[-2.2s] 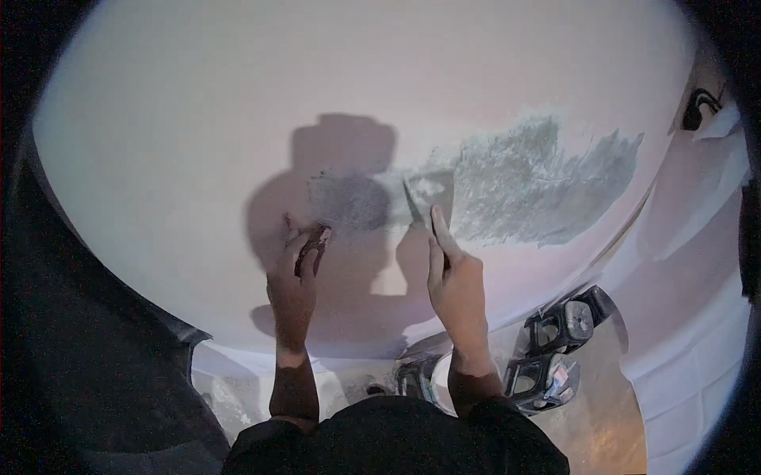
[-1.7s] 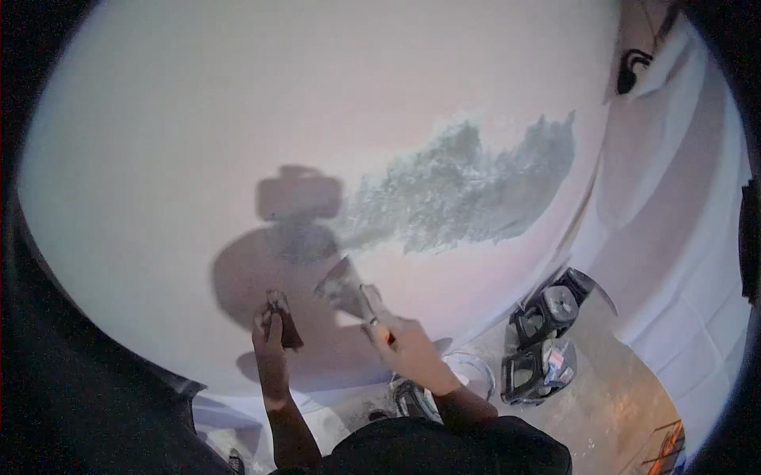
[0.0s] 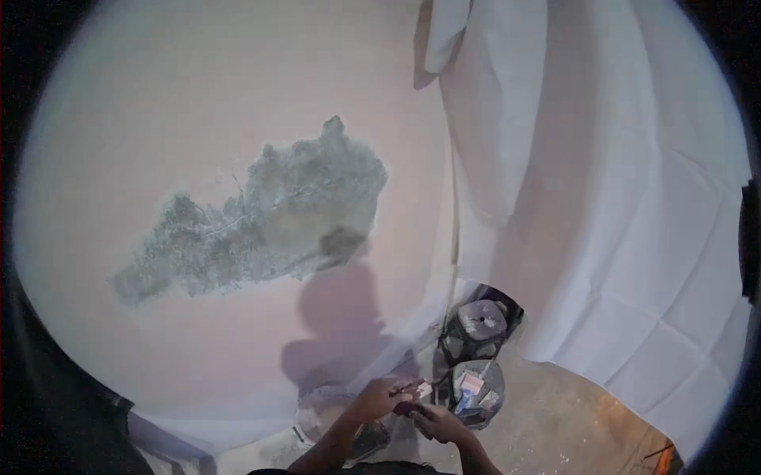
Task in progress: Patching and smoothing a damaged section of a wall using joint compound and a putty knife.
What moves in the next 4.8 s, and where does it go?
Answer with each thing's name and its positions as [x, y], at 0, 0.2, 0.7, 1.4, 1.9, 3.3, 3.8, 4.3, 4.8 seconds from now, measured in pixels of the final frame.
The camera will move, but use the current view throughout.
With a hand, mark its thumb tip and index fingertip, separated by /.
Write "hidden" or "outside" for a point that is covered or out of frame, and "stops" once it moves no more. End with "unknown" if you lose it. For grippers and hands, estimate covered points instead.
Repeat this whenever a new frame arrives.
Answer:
metal putty knife with orange handle: [415, 401] [413, 391] [394, 232] [327, 171] [331, 165] [339, 167] [336, 164] [333, 166] [329, 164]
small reddish-brown scraper: [408, 389] [359, 363] [299, 326] [277, 187] stops
left hand: [408, 395]/[406, 387] [361, 365]/[355, 357] [298, 326]/[295, 326] [276, 187]/[269, 187] stops
right hand: [412, 417]/[412, 415] [412, 397]/[413, 400] [387, 220]/[386, 229] [316, 168]/[322, 169] [324, 153]/[328, 165] [331, 152]/[335, 163] [326, 150]/[331, 168] stops

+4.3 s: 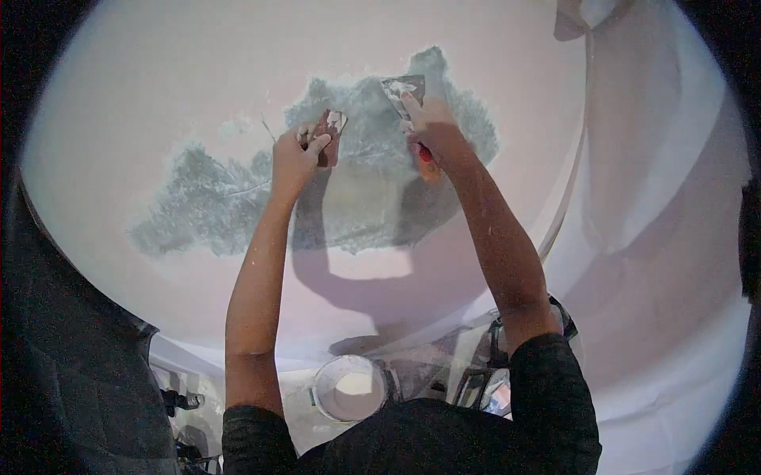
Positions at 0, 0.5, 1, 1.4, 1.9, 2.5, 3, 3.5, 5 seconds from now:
metal putty knife with orange handle: [414, 119] [409, 115] [408, 117] [410, 119] [392, 137] [371, 143] [426, 197] [434, 210] [441, 183]
small reddish-brown scraper: [331, 138] [326, 136] [328, 134] [330, 136] [305, 135] [297, 134] [297, 133] [314, 182] [320, 183]
left hand: [326, 136]/[312, 136] [321, 137]/[311, 136] [322, 139]/[310, 137] [325, 134]/[309, 139] [305, 137]/[297, 134] [295, 136]/[293, 135] [294, 136]/[292, 133] [314, 182]/[311, 187] [315, 183]/[315, 184]
right hand: [400, 99]/[410, 114] [398, 95]/[407, 115] [398, 94]/[406, 112] [400, 96]/[405, 118] [379, 112]/[388, 129] [364, 112]/[367, 133] [422, 174]/[420, 185] [427, 194]/[431, 206] [438, 169]/[442, 180]

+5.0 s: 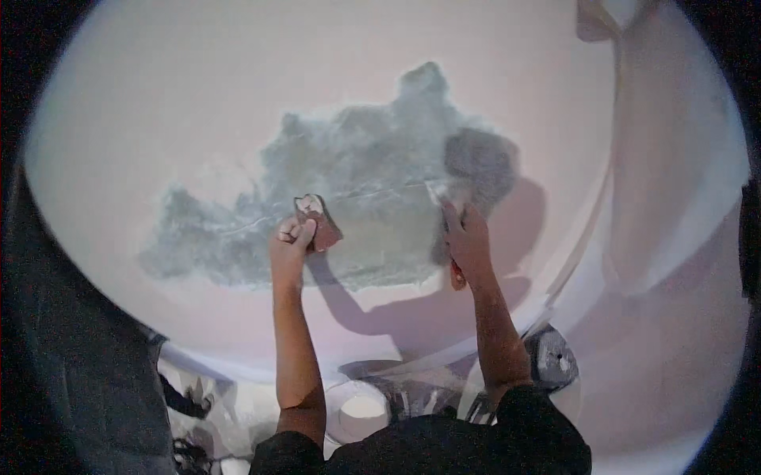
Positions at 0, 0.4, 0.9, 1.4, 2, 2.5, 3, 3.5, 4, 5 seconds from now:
metal putty knife with orange handle: [449, 223] [389, 308] [275, 407] [303, 443] [356, 460] [412, 415] [507, 359] [423, 385] [453, 315] [444, 214]
small reddish-brown scraper: [316, 222] [291, 306] [263, 399] [259, 415] [334, 442] [395, 398] [378, 323] [387, 386] [284, 381] [287, 215]
left hand: [310, 222]/[312, 222] [292, 298]/[293, 303] [250, 388]/[275, 381] [249, 410]/[265, 400] [332, 440]/[339, 432] [397, 398]/[389, 391] [377, 324]/[376, 324] [387, 387]/[388, 382] [283, 384]/[277, 382] [283, 211]/[281, 205]
right hand: [446, 208]/[451, 219] [379, 308]/[385, 299] [295, 417]/[282, 396] [298, 449]/[296, 436] [340, 462]/outside [407, 423]/[416, 426] [504, 366]/[508, 368] [428, 391]/[429, 392] [454, 325]/[452, 319] [461, 249]/[452, 213]

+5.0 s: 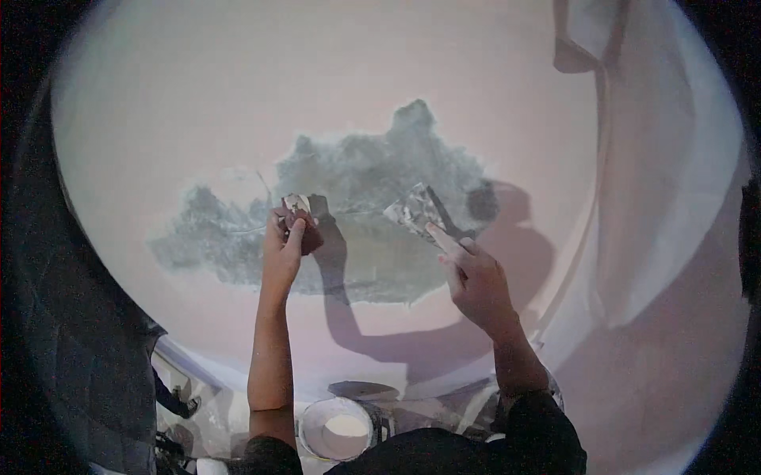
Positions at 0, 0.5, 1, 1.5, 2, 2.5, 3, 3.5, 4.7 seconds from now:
metal putty knife with orange handle: [433, 230] [338, 211] [296, 222] [247, 241] [224, 220] [218, 234] [215, 240] stops
small reddish-brown scraper: [302, 222] [232, 251] [204, 249] [193, 254] [188, 243] [197, 235] stops
left hand: [299, 218]/[298, 214] [249, 251]/[236, 248] [215, 257]/[207, 246] [196, 260]/[193, 252] [194, 251]/[188, 242] [206, 248]/[192, 226] [201, 242]/[188, 228] stops
right hand: [446, 261]/[439, 229] [351, 241]/[340, 208] [307, 251]/[293, 218] [252, 254]/[235, 224] [229, 245]/[221, 218] [222, 252]/[218, 224] [219, 257]/[215, 229] [218, 259]/[216, 230] [217, 261]/[220, 235]

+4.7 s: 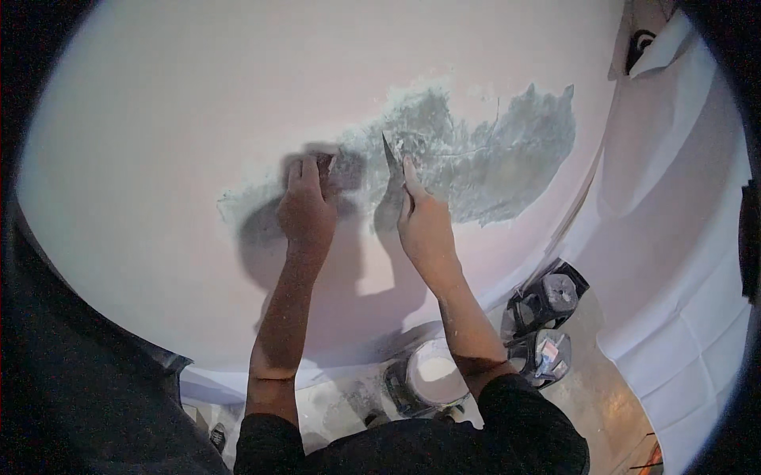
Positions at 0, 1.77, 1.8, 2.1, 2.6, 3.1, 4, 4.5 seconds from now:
metal putty knife with orange handle: [408, 170] [412, 160] [410, 160] [412, 165] [389, 183] [379, 180] [380, 175] [372, 207]
small reddish-brown scraper: [323, 172] [320, 174] [319, 174] [321, 172] [299, 232] [296, 253] stops
left hand: [328, 184]/[308, 159] [336, 191]/[305, 159] [336, 191]/[305, 159] [336, 188]/[307, 157] [310, 232]/[287, 212] [302, 261]/[285, 245] [306, 263]/[284, 230] [306, 264]/[287, 244]
right hand: [409, 197]/[408, 162] [412, 190]/[413, 156] [413, 189]/[413, 156] [416, 192]/[414, 158] [392, 216]/[388, 176] [382, 210]/[379, 169] [393, 207]/[383, 164] [383, 236]/[374, 198]

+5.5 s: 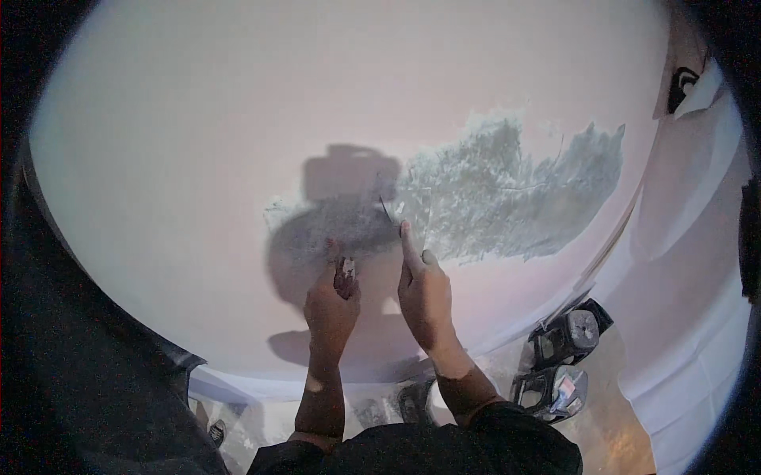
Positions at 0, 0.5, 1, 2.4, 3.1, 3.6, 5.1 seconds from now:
metal putty knife with orange handle: [405, 233] [400, 227] [406, 221] [397, 217] [357, 256] [350, 240] [371, 313]
small reddish-brown scraper: [346, 277] [340, 277] [303, 291] [353, 304] [318, 315] [275, 302] [349, 344]
left hand: [355, 287]/[330, 243] [349, 287]/[333, 264] [317, 298]/[273, 253] [377, 315]/[365, 295] [338, 325]/[332, 291] [296, 312]/[291, 291] [357, 344]/[366, 336]
right hand: [409, 270]/[409, 224] [405, 260]/[402, 223] [412, 257]/[413, 221] [395, 259]/[394, 213] [355, 282]/[349, 247] [348, 276]/[344, 241] [378, 334]/[386, 304]

